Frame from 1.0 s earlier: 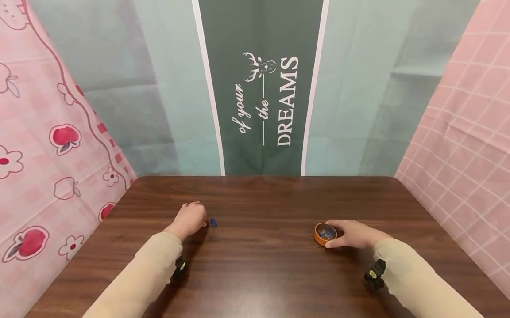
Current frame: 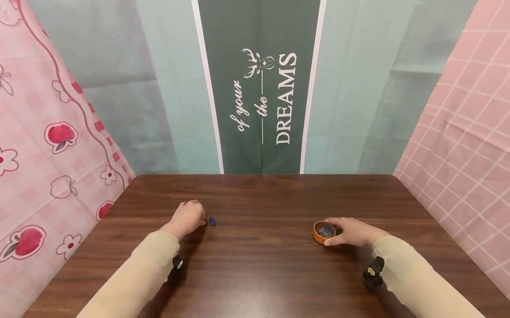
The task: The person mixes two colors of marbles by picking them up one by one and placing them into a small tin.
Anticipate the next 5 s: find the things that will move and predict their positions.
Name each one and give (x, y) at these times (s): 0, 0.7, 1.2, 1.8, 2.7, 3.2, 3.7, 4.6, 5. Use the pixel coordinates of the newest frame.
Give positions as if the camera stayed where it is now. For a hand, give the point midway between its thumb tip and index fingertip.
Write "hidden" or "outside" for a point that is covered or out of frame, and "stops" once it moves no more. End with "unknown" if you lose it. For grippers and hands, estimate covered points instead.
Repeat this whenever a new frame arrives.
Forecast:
left hand: (205, 226) (205, 217) (209, 215) (222, 219) (246, 218) (253, 217) (254, 217) (271, 216) (280, 218)

